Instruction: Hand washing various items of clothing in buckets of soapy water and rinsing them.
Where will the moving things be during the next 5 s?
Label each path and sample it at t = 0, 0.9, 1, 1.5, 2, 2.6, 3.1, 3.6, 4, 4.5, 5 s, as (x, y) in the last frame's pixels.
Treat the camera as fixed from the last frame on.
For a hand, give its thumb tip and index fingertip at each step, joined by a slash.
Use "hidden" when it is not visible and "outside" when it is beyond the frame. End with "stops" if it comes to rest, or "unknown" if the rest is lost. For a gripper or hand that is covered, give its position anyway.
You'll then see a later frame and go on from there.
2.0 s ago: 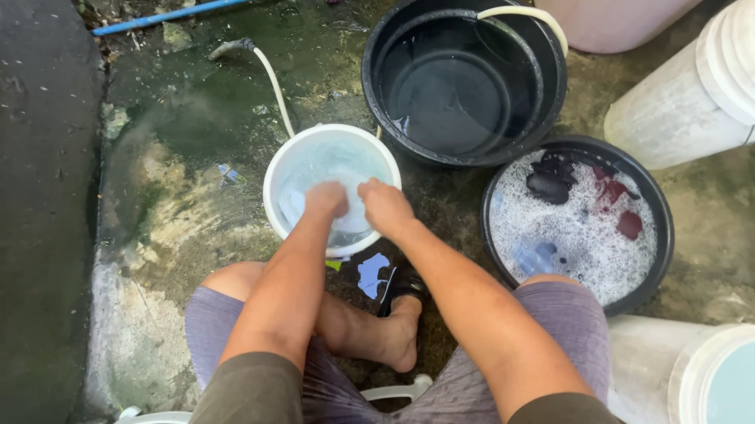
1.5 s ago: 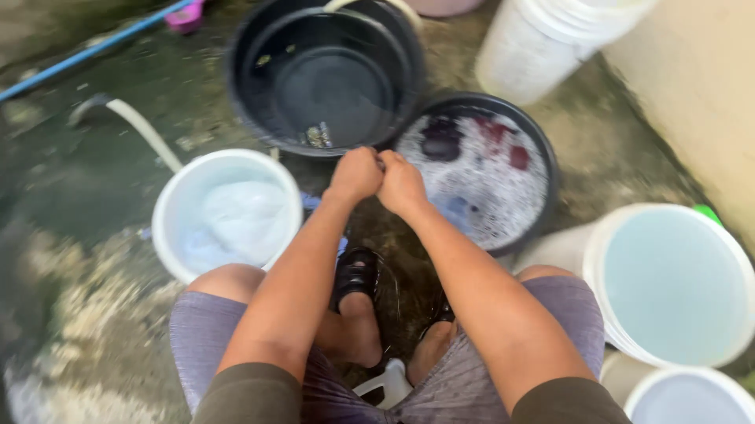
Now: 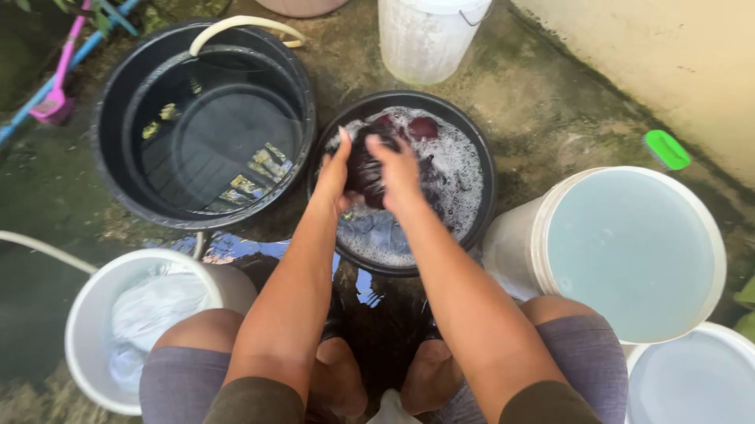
black garment: (366, 168) (413, 201) (412, 198) (342, 171) (384, 185) (415, 186) (372, 180) (400, 204) (413, 189) (384, 163) (392, 186)
left hand: (337, 129)/(342, 140) (394, 210)/(394, 201) (393, 187)/(392, 184) (327, 145)/(341, 152) (375, 164)/(386, 169) (395, 155)/(398, 158) (375, 166)/(384, 176) (396, 207)/(389, 190) (404, 165)/(405, 164) (373, 156)/(386, 156) (380, 198)/(374, 183)
right hand: (377, 137)/(371, 138) (428, 202)/(437, 202) (438, 186)/(445, 191) (328, 163)/(337, 156) (396, 169)/(394, 171) (439, 196)/(443, 194) (367, 168)/(377, 181) (407, 213)/(414, 205) (443, 168)/(433, 176) (389, 157)/(398, 165) (404, 196)/(415, 175)

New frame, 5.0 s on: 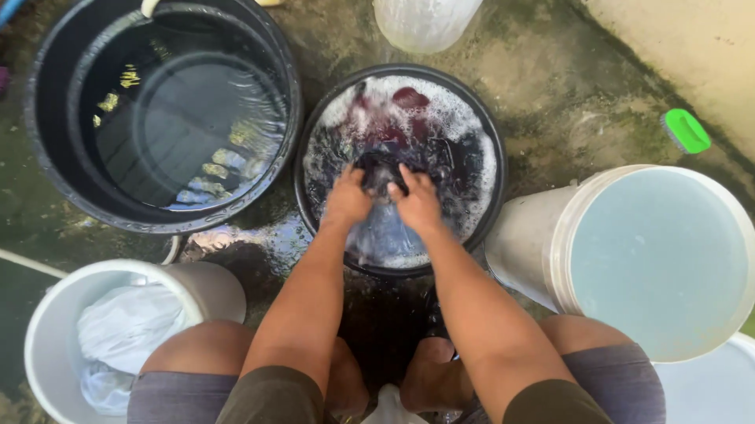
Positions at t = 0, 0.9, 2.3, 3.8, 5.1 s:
black garment: (381, 174) (373, 142) (437, 96) (461, 87) (400, 187)
left hand: (368, 190)/(361, 173) (381, 87)/(396, 78) (309, 101)/outside (370, 38)/outside (382, 189)/(370, 172)
right hand: (394, 188)/(405, 165) (399, 129)/(386, 139) (573, 63)/outside (626, 10)/outside (416, 206)/(418, 193)

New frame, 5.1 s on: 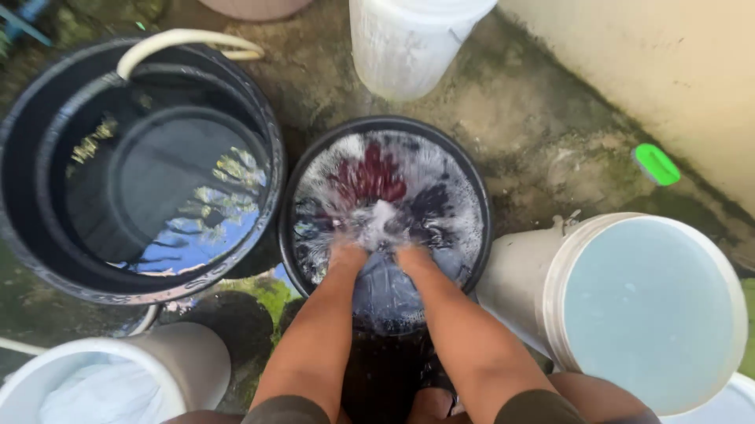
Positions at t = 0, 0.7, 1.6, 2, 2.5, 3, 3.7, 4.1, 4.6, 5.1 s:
black garment: (380, 236) (683, 409) (387, 211) (405, 211) (410, 237) (394, 259) (373, 281) (384, 289) (412, 258) (340, 277)
left hand: (362, 239)/(350, 221) (353, 36)/outside (380, 234)/(363, 202) (399, 223)/(385, 206) (374, 144)/(379, 129) (353, 205)/(372, 199) (332, 203)/(372, 203) (350, 187)/(388, 203) (404, 217)/(390, 204) (318, 202)/(315, 197)
right hand: (397, 254)/(399, 240) outside (394, 231)/(410, 200) (411, 183)/(411, 185) (394, 211)/(400, 186) (424, 245)/(408, 203) (360, 244)/(371, 219) (390, 229)/(386, 215) (405, 198)/(396, 201) (368, 203)/(347, 221)

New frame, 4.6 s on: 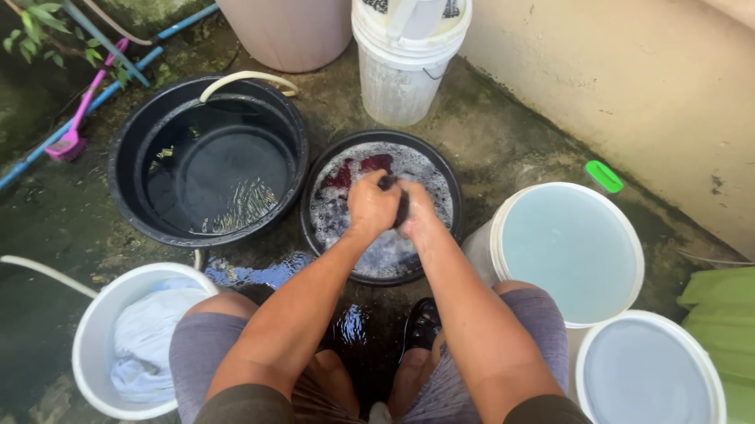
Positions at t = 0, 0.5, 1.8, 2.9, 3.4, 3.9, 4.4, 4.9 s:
black garment: (396, 200) (346, 206) (102, 352) (126, 383) stops
maroon garment: (356, 170) (356, 170) (356, 170) (345, 189) (353, 224) (309, 208) (362, 227) (364, 211)
left hand: (393, 181)/(383, 174) (330, 172)/(328, 175) (139, 353)/(116, 330) (346, 224)/(344, 209) (359, 199)/(363, 199) (327, 198)/(338, 201) (359, 234)/(347, 215) (329, 174)/(345, 186)
right hand: (397, 179)/(390, 182) (366, 172)/(351, 191) (158, 348)/(136, 323) (361, 244)/(371, 231) (374, 212)/(366, 216) (324, 193)/(328, 204) (374, 254)/(381, 233) (404, 197)/(399, 195)

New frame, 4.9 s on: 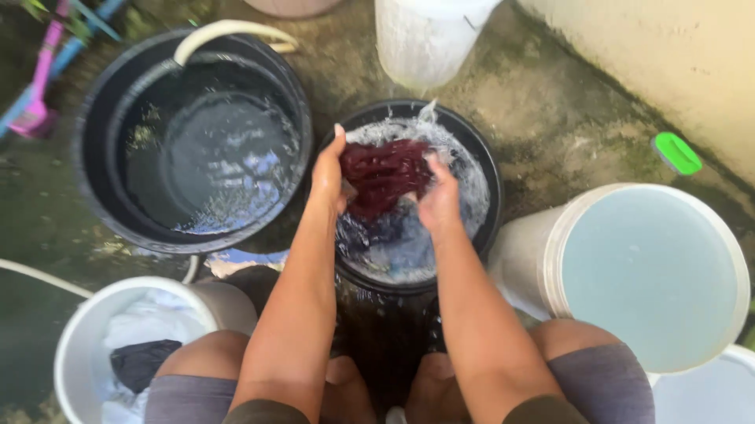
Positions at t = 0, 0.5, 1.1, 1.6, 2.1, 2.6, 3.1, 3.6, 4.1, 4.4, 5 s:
maroon garment: (383, 177) (394, 187) (381, 196) (398, 169) (387, 175) (375, 180) (381, 184) (391, 202) (384, 192) (385, 217) (482, 112)
left hand: (343, 132)/(361, 145) (389, 153)/(401, 158) (375, 206)/(361, 196) (377, 154)/(371, 136) (340, 133)/(350, 136) (366, 194)/(362, 201) (330, 115)/(330, 112) (342, 191)/(330, 163) (388, 227)/(362, 195) (371, 212)/(351, 194) outside
right hand: (431, 160)/(425, 157) (395, 144)/(395, 158) (406, 225)/(410, 221) (409, 123)/(404, 127) (450, 161)/(454, 142) (399, 216)/(405, 211) (432, 175)/(447, 142) (460, 185)/(459, 168) (409, 237)/(413, 216) (427, 213)/(427, 210) outside

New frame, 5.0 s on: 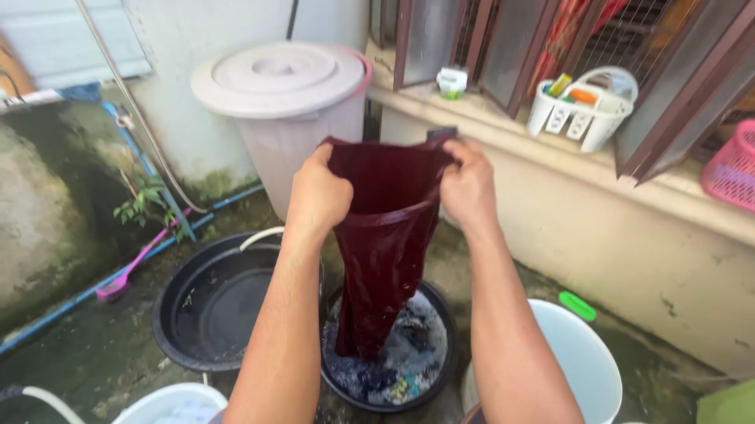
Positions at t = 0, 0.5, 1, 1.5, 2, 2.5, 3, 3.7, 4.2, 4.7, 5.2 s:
maroon garment: (382, 236) (380, 327) (374, 343) (375, 321) (384, 232) (380, 333) (377, 346) (389, 289) (380, 320) (382, 358) (372, 332)
left hand: (332, 181)/(326, 144) (326, 313)/(319, 306) (362, 360)/(360, 359) (344, 300)/(341, 287) (330, 172)/(331, 137) (356, 325)/(346, 304) (365, 361)/(358, 343) (396, 232)/(397, 230) (370, 267)/(363, 269) (363, 351)/(357, 344) (376, 284)/(368, 283)
right hand: (448, 173)/(442, 146) (431, 295)/(422, 289) (391, 360)/(393, 348) (417, 309)/(417, 305) (451, 178)/(450, 136) (414, 336)/(417, 305) (396, 363)/(399, 361) (408, 235)/(413, 204) (389, 325)/(393, 327) (393, 371)/(394, 372) (389, 340)/(388, 347)

